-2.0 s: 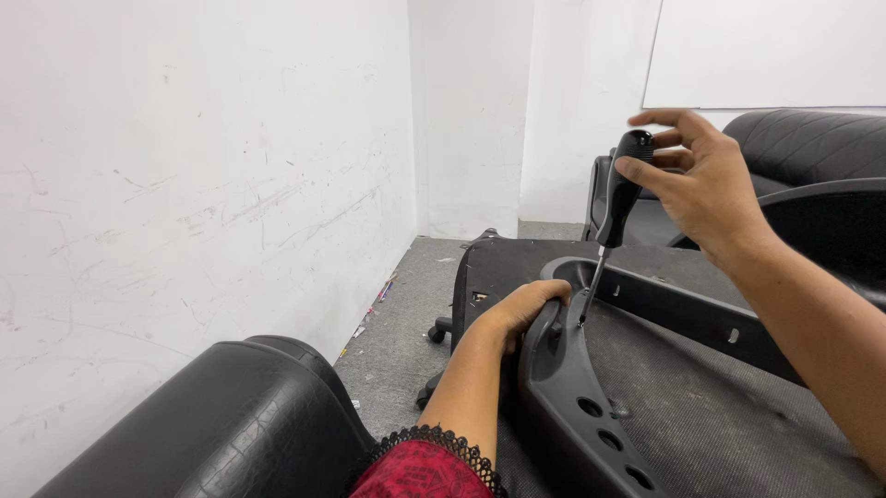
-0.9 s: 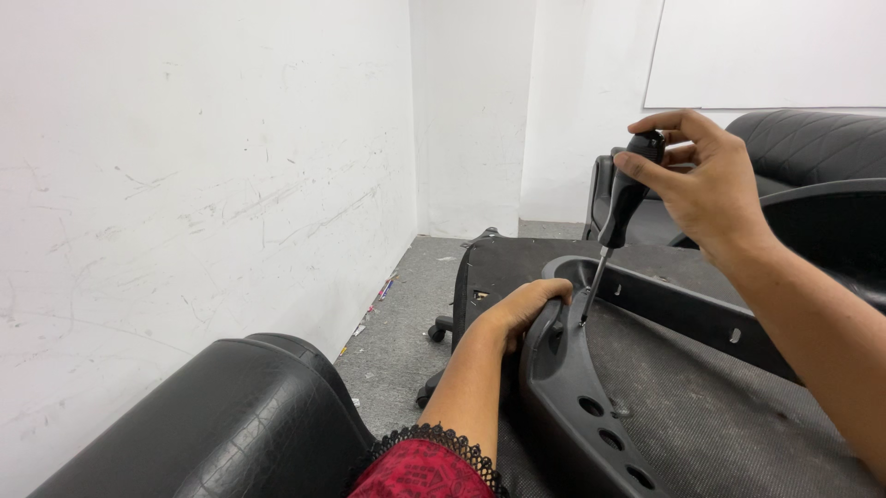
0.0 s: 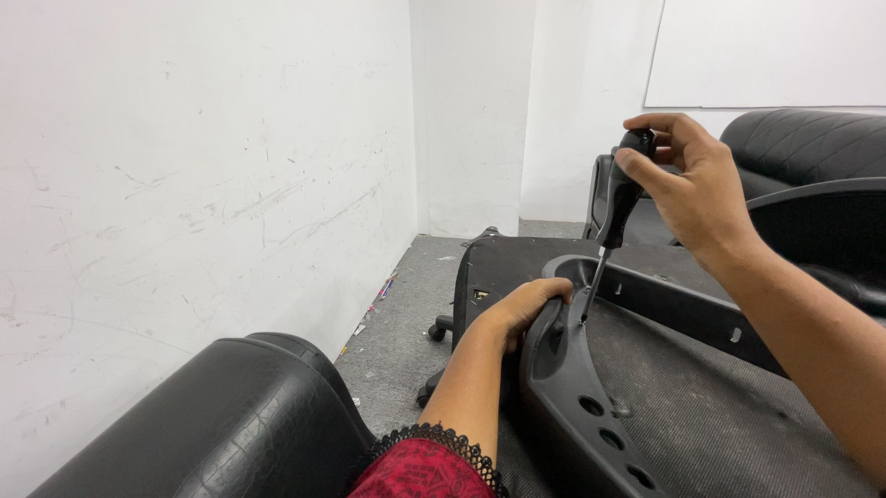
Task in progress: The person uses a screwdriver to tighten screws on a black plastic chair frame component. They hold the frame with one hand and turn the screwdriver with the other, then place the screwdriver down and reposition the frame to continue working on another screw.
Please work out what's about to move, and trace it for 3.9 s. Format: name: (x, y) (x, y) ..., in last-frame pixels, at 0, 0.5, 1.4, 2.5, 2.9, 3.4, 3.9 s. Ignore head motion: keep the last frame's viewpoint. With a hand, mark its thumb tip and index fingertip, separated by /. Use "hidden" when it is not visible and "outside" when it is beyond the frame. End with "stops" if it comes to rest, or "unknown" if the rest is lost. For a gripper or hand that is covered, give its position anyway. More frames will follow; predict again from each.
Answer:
right hand: (621, 159)/(630, 133) (628, 162)/(630, 125) (634, 158)/(648, 119) (629, 153)/(637, 113) (622, 155)/(646, 134) (629, 149)/(634, 135) (638, 140)/(624, 133)

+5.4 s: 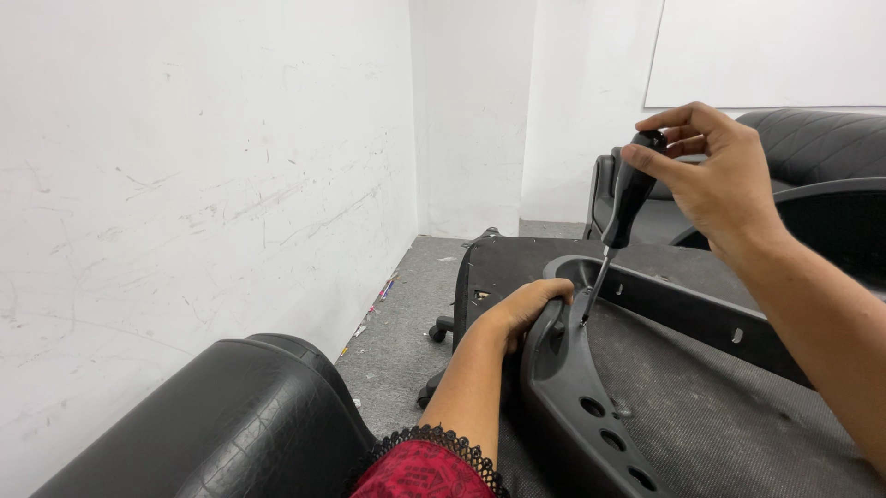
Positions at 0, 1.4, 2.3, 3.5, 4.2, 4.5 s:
right hand: (629, 158)/(641, 139) (646, 151)/(642, 120) (604, 185)/(637, 132) (609, 188)/(628, 125) (634, 154)/(645, 125) (632, 152)/(636, 133)

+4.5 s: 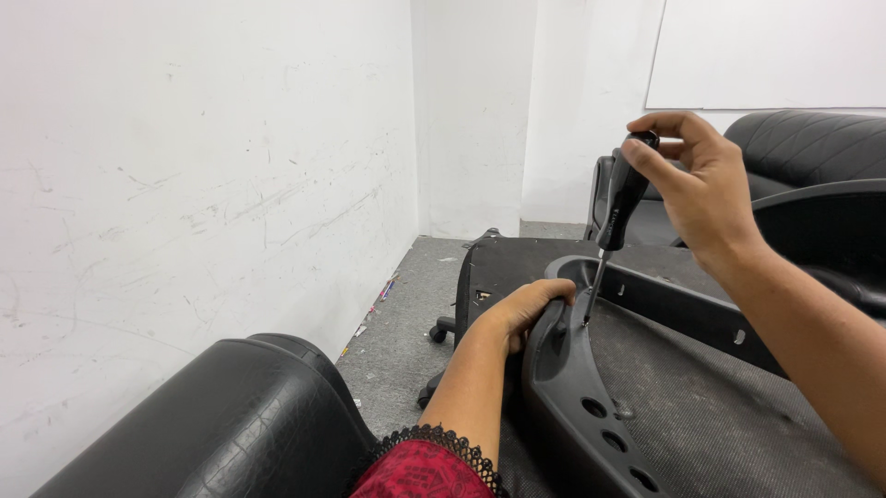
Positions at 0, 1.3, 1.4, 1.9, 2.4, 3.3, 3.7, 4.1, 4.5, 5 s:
black-handled screwdriver: (615, 227) (619, 226) (610, 226) (623, 227) (619, 225) (621, 222) (628, 222) (638, 209) (656, 189) (656, 188)
small dark screw: (586, 321) (584, 321) (584, 321) (588, 319) (587, 318) (590, 318) (596, 321) (593, 306) (592, 289) (591, 288)
left hand: (570, 297)/(567, 314) (571, 298)/(567, 314) (571, 296)/(567, 312) (573, 296)/(565, 313) (573, 293)/(571, 310) (574, 294)/(574, 313) (575, 293)/(575, 309) (572, 291)/(566, 294) (585, 296)/(587, 282) (585, 298)/(587, 288)
right hand: (630, 153)/(633, 134) (622, 156)/(638, 139) (627, 157)/(624, 135) (627, 156)/(647, 145) (612, 165)/(632, 138) (611, 201)/(635, 127) (614, 200)/(639, 123) (636, 180)/(664, 106) (664, 156)/(709, 83) (665, 155)/(712, 80)

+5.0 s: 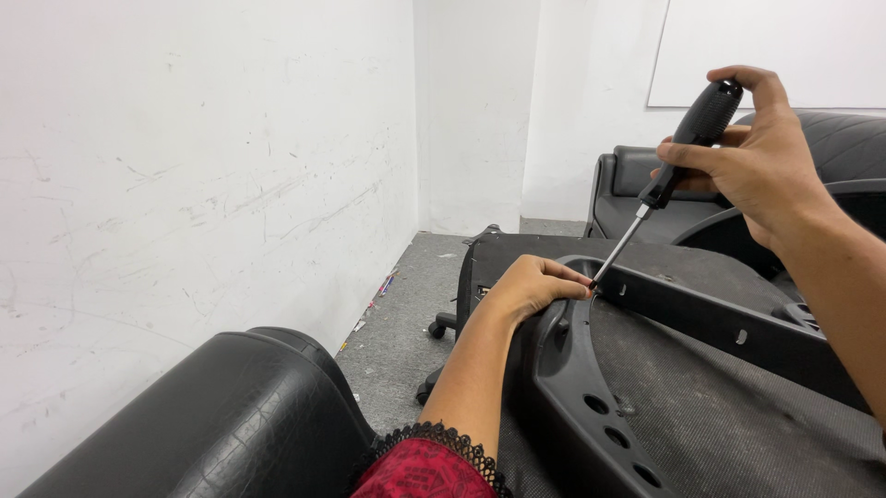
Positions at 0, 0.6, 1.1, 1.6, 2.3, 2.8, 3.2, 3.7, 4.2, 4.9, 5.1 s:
black-handled screwdriver: (662, 187) (668, 180) (679, 214) (659, 353) outside stops
small dark screw: (592, 286) (575, 267) (558, 249) (624, 273) (740, 316) (879, 371) outside outside outside outside outside
left hand: (586, 296)/(588, 287) (576, 271)/(574, 270) (557, 252)/(557, 251) (581, 278)/(581, 275) (740, 307)/(736, 316) (878, 360)/(869, 368) outside outside outside outside outside
right hand: (670, 154)/(719, 78) (682, 152)/(748, 92) (673, 185)/(713, 117) (604, 331)/(600, 273) (755, 326)/(754, 320) outside outside outside outside outside outside

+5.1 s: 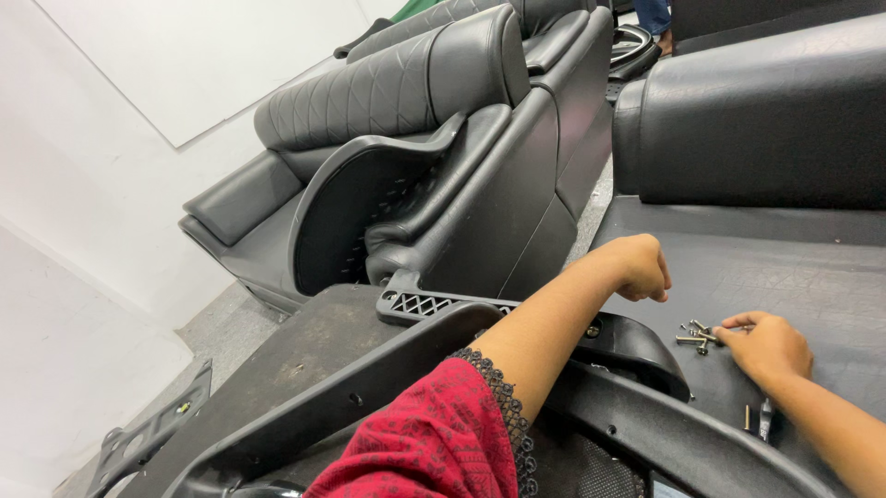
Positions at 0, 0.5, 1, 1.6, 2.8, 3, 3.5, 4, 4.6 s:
black plastic chair back frame with mesh: (543, 450) (543, 450) (543, 450) (543, 450) (362, 402) (364, 402) (361, 400) (359, 405) (354, 402)
left hand: (663, 299)/(666, 290) (613, 282)/(613, 263) (439, 226)/(445, 214) (262, 331)/(255, 323) (212, 406)/(252, 386) (219, 407)/(256, 392) (219, 408)/(249, 390) (218, 407)/(244, 396) (218, 401)/(247, 389)
right hand: (717, 332)/(726, 328) (605, 265)/(608, 266) (456, 248)/(455, 236) (303, 390)/(302, 361) (177, 288)/(136, 190) (163, 297)/(114, 204) (155, 309)/(97, 215) (153, 323)/(66, 233) (153, 333)/(42, 228)

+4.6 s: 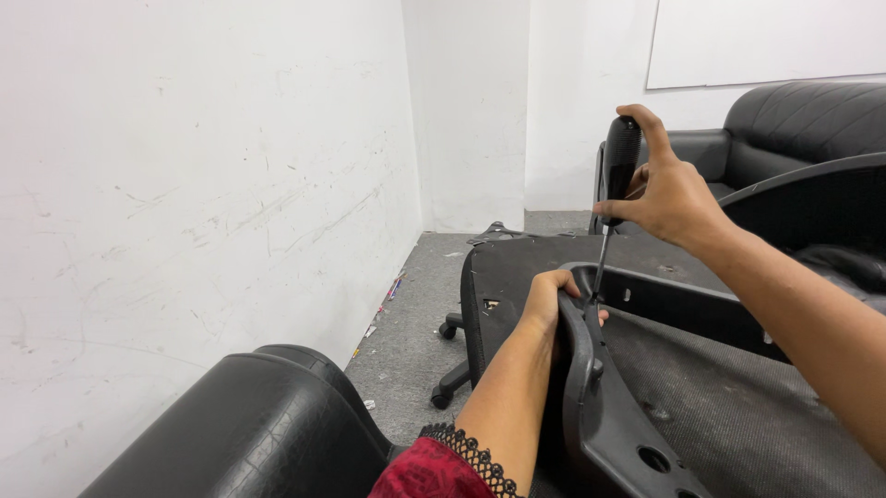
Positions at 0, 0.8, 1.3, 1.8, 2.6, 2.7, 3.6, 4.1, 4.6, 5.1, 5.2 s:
black-handled screwdriver: (612, 209) (602, 212) (592, 216) (616, 208) (608, 212) (606, 212) (610, 213) (608, 215) (610, 217) (614, 215) (617, 216)
right hand: (598, 213)/(628, 103) (580, 189)/(612, 117) (571, 206)/(590, 121) (603, 200)/(640, 105) (598, 172)/(618, 121) (598, 169)/(614, 121) (613, 148)/(615, 129) (607, 153)/(612, 119) (601, 163)/(615, 130) (605, 152)/(621, 132) (613, 149)/(627, 128)

